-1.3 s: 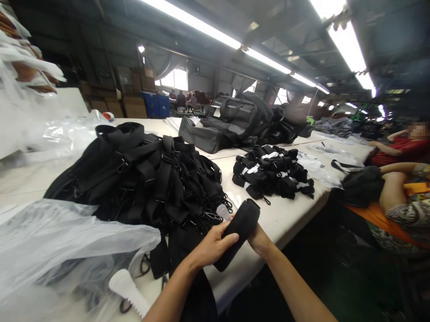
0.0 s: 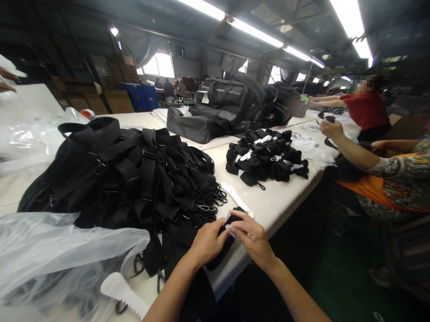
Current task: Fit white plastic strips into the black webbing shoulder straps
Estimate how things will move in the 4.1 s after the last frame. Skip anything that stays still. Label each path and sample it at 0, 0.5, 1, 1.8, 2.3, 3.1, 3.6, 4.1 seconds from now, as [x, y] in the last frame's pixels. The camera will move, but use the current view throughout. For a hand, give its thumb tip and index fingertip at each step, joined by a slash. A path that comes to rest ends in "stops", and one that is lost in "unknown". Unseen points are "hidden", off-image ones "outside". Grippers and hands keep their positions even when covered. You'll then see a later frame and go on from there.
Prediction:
black webbing shoulder strap: [225, 238] [224, 243] [224, 246] [223, 247] [227, 244] [233, 229] hidden hidden
white plastic strip: [230, 225] [222, 222] [221, 222] [224, 222] [227, 227] [229, 225] hidden hidden
left hand: [231, 230]/[234, 227] [219, 219]/[224, 222] [219, 220]/[225, 227] [223, 220]/[225, 219] [224, 224]/[228, 230] [224, 215]/[222, 226] [219, 209]/[218, 216] [214, 207]/[216, 215]
right hand: [233, 229]/[228, 231] [223, 220]/[221, 223] [221, 222]/[223, 227] [226, 221]/[227, 226] [230, 225]/[231, 233] [234, 223]/[234, 226] [267, 147]/[268, 142] [220, 161]/[217, 160]

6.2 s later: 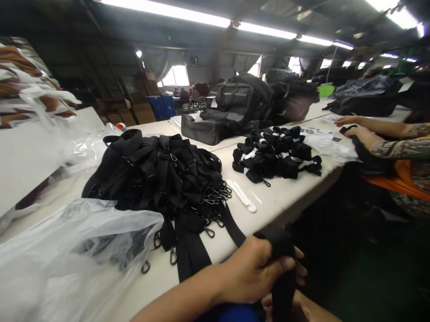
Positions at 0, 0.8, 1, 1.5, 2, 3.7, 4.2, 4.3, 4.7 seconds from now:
black webbing shoulder strap: [281, 255] [265, 176] [254, 163] [246, 141] [224, 192] [278, 246] [234, 212] [232, 212] [230, 216]
left hand: [302, 262]/[310, 264] [288, 122]/[322, 137] [264, 120]/[316, 124] [260, 43]/[270, 30] [238, 149]/[240, 143] unknown
right hand: outside/[266, 312] [248, 234]/[241, 227] [232, 219]/[225, 214] [264, 200]/[251, 201] [239, 236]/[228, 246] [296, 272]/[285, 261] [242, 216]/[236, 212] [237, 212]/[232, 210] [237, 198]/[233, 202]

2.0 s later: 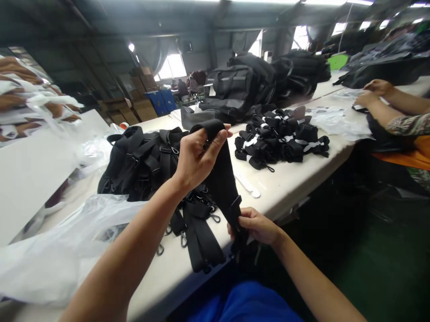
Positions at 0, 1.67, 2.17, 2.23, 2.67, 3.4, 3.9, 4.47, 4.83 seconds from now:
black webbing shoulder strap: [222, 179] [277, 226] [235, 197] [233, 198] [233, 202] [230, 202] [224, 203] [212, 195] [211, 195]
right hand: [240, 219]/[231, 229] [293, 247]/[285, 239] [242, 200]/[236, 197] [237, 197]/[233, 196] [238, 185]/[235, 189] [234, 183]/[236, 184] [226, 186]/[227, 187] [229, 204]/[236, 209] [241, 182]/[247, 179]

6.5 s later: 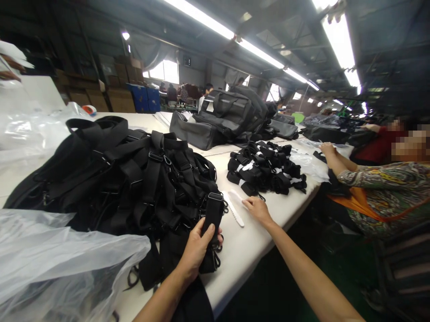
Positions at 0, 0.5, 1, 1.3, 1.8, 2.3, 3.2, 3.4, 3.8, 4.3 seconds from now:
black webbing shoulder strap: [212, 228] [211, 228] [208, 235] [207, 235] [207, 233] [206, 234] [224, 234] [227, 234] [219, 233] [228, 242]
white plastic strip: [245, 203] [242, 207] [222, 234] [219, 234] [220, 238] [223, 238] [245, 204] [222, 219] [234, 237] [233, 250]
white plastic strip: hidden hidden hidden hidden [223, 231] [240, 237] [235, 205] stops
left hand: [216, 223]/[218, 222] [215, 222]/[217, 224] [221, 227]/[215, 223] [219, 228]/[213, 222] [222, 229]/[215, 222] [220, 228]/[212, 220] [230, 235]/[231, 234] [231, 238]/[231, 234] [222, 230]/[222, 231] [227, 250]/[230, 246]
right hand: [243, 203]/[245, 207] [238, 198]/[239, 203] [220, 226]/[220, 237] [218, 243]/[225, 241] [221, 236]/[226, 249] [234, 230]/[229, 232] [239, 209]/[237, 214] [234, 220]/[232, 234] [230, 235]/[229, 231] [235, 254]/[229, 253]

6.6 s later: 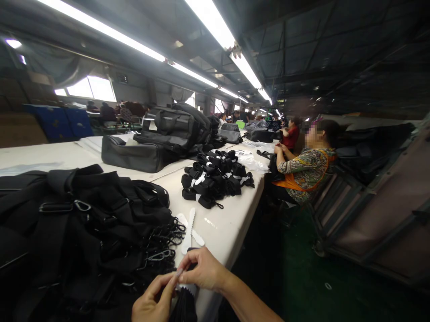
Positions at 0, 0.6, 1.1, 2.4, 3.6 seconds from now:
black webbing shoulder strap: [186, 295] [184, 297] [184, 297] [179, 278] [190, 188]
white plastic strip: [182, 281] [180, 281] [180, 281] [177, 284] [188, 187]
right hand: [179, 282]/[178, 275] [177, 281]/[179, 278] [178, 278]/[177, 281] [180, 277]/[191, 286] [189, 186]/[187, 187]

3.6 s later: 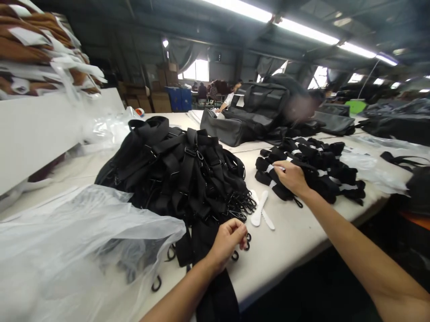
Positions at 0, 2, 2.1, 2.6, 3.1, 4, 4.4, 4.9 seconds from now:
black webbing shoulder strap: hidden [290, 252] [292, 270] [313, 226] [295, 275] [299, 255] [275, 237] [290, 254]
left hand: [246, 224]/[243, 233] [296, 291]/[298, 294] [308, 321]/[313, 321] [281, 284]/[282, 280] [291, 225]/[290, 216] [331, 216]/[335, 204] [307, 206]/[313, 199] [320, 213]/[336, 204]
right hand: [272, 168]/[268, 167] [307, 311]/[268, 284] [313, 292]/[273, 275] [388, 253]/[350, 215] outside [297, 317]/[271, 294] [276, 274]/[270, 272] outside/[263, 313]

